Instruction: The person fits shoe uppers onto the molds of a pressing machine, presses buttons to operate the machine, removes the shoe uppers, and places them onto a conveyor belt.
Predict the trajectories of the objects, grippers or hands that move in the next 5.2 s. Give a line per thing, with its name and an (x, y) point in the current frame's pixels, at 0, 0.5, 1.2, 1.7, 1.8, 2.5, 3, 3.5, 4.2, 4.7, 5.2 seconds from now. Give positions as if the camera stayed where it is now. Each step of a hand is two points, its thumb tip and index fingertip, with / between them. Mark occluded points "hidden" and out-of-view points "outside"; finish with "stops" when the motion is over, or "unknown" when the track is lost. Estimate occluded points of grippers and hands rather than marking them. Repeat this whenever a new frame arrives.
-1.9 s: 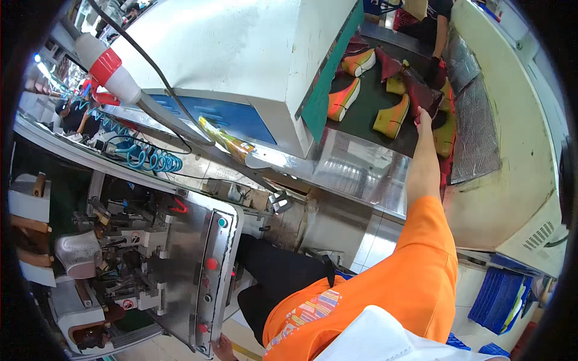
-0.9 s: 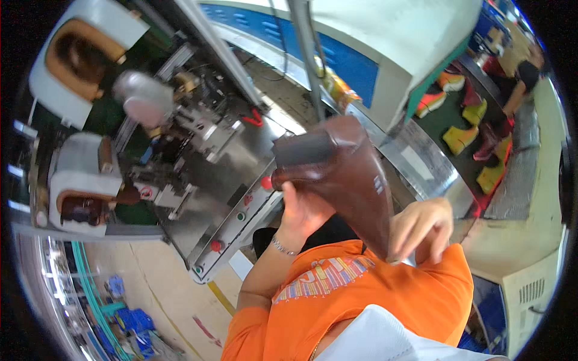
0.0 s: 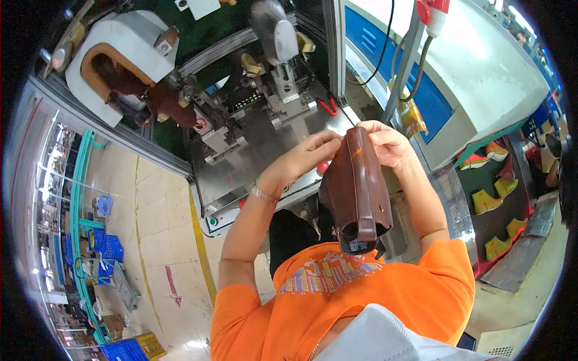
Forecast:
brown leather boot upper: (356, 188) (336, 196) (277, 36) (285, 51) (285, 39) (274, 38) (276, 43) (268, 44) (272, 33) (255, 14) (254, 12)
left hand: (335, 144)/(338, 135) (335, 161)/(324, 162) (230, 23)/(234, 15) (246, 51)/(232, 35) (290, 73)/(293, 47) (310, 105)/(312, 71) (302, 114)/(305, 83) (297, 114)/(297, 82) (309, 107)/(308, 80) (281, 42)/(268, 15) (270, 43)/(266, 21)
right hand: (374, 136)/(356, 137) (347, 171)/(347, 168) outside (323, 46)/(301, 56) (323, 76)/(305, 80) (295, 78)/(284, 82) (295, 90)/(285, 93) (289, 88)/(278, 96) (357, 151)/(370, 136) (361, 145)/(372, 138) (361, 144)/(370, 139)

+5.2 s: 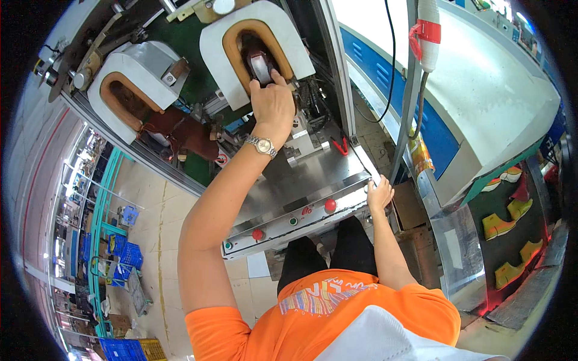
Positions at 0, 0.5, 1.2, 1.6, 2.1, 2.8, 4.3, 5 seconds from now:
brown leather boot upper: (260, 65) (259, 70) (269, 83) stops
brown leather boot upper: (183, 134) (183, 134) (175, 135) (146, 154) (203, 191) (334, 212) (496, 191) (496, 191)
brown leather boot upper: hidden hidden hidden hidden hidden hidden (512, 239) (510, 255)
left hand: (277, 92)/(273, 71) (279, 93)/(274, 74) (146, 131)/(143, 129) (114, 159)/(111, 157) (161, 210)/(148, 216) (264, 193)/(267, 170) (245, 241)/(253, 240) (258, 242)/(269, 241)
right hand: (372, 181)/(382, 176) (372, 180)/(381, 175) (378, 178)/(386, 173) (380, 178)/(389, 172) (284, 237)/(277, 199) (356, 224)/(356, 221) (502, 260)/(503, 255) (535, 231)/(538, 227)

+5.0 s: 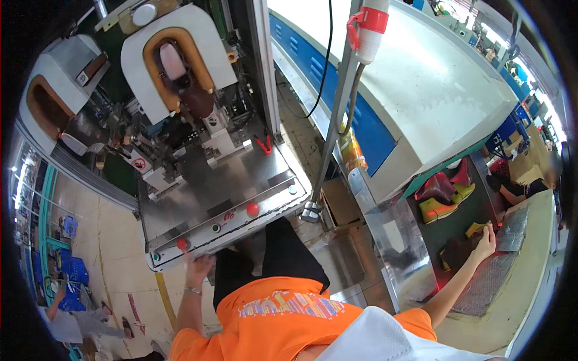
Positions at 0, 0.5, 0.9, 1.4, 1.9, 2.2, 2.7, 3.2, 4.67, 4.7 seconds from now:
brown leather boot upper: (459, 251) (252, 232) (170, 222) (155, 248) (125, 313) (128, 310) (127, 318) (93, 312) (100, 131) (104, 129)
left hand: (187, 250)/(198, 247) (242, 228)/(290, 216) (203, 222)/(205, 202) (203, 261)/(175, 221) (166, 268)/(175, 258) (166, 258)/(178, 254) (165, 275)/(175, 268) (145, 291)/(144, 288) (86, 113)/(85, 107) (86, 113)/(85, 107)
right hand: (486, 227)/(490, 224) (347, 282)/(364, 276) (279, 219)/(271, 205) (221, 183)/(217, 186) (183, 251)/(179, 242) (196, 245)/(174, 234) (191, 250)/(182, 244) (179, 260)/(185, 244) (115, 77)/(117, 74) (115, 75)/(117, 73)

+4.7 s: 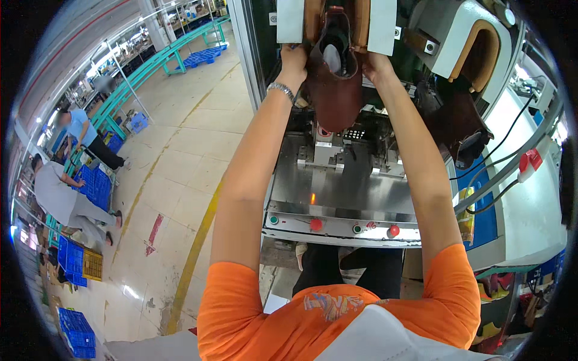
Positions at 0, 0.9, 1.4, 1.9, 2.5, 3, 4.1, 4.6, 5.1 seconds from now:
brown leather boot upper: (456, 122) (456, 122) (456, 122) (456, 122) (456, 122) (456, 122) (456, 122) (461, 143) (439, 183)
left hand: (300, 41)/(301, 35) (326, 116)/(335, 87) (329, 129)/(340, 98) (328, 133)/(338, 101) (290, 144)/(294, 143) (334, 116)/(336, 97) (274, 219)/(256, 210) (290, 206)/(275, 187) (437, 230)/(426, 192)
right hand: (359, 39)/(356, 37) (345, 118)/(335, 115) (335, 111)/(327, 110) (336, 116)/(329, 115) (345, 132)/(342, 130) (331, 120)/(328, 120) (497, 182)/(498, 175) (495, 96)/(495, 89) (443, 248)/(447, 234)

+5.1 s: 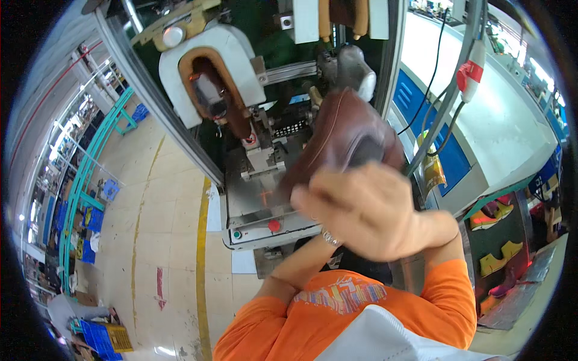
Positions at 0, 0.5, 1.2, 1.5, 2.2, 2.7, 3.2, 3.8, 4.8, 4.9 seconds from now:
brown leather boot upper: (343, 143) (348, 178) (413, 253) (484, 262) (510, 219) stops
brown leather boot upper: hidden hidden (500, 275) (500, 275) (500, 275) (511, 273) (435, 216) (398, 203) (349, 89) (349, 93)
left hand: (373, 189)/(344, 156) (351, 205)/(354, 183) (386, 245)/(390, 247) (355, 244)/(358, 241) (248, 227)/(255, 227) (245, 229)/(252, 232) (366, 209)/(372, 209) (386, 176)/(393, 181) (322, 57)/(320, 54) (324, 63)/(321, 61)
right hand: (340, 207)/(318, 192) (407, 245)/(406, 217) (427, 263)/(426, 255) (494, 252)/(494, 253) (502, 274)/(511, 273) (503, 281)/(504, 283) (440, 234)/(444, 229) (421, 175)/(397, 169) (370, 54)/(362, 53) (367, 59)/(360, 58)

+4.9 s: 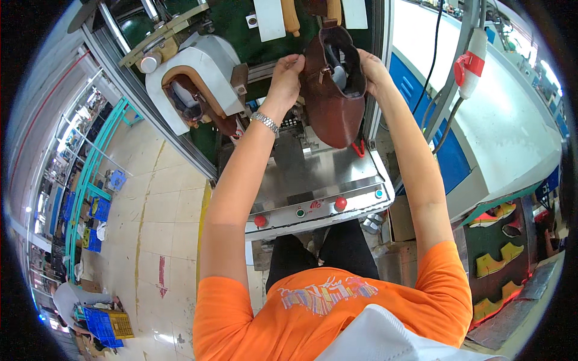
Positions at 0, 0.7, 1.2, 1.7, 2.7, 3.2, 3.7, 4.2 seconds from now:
brown leather boot upper: (333, 88) (328, 74) (330, 77) (331, 79) (320, 55) (318, 52) (321, 57) (323, 63)
left hand: (301, 60)/(299, 57) (343, 139)/(351, 110) (345, 144)/(354, 116) (346, 144)/(353, 116) (347, 109)/(347, 82) (346, 88)/(332, 64) (339, 101)/(329, 72) (335, 129)/(335, 106)
right hand: (349, 52)/(342, 52) (345, 116)/(331, 112) (332, 124)/(327, 122) (335, 135)/(330, 135) (383, 192)/(395, 187) stops

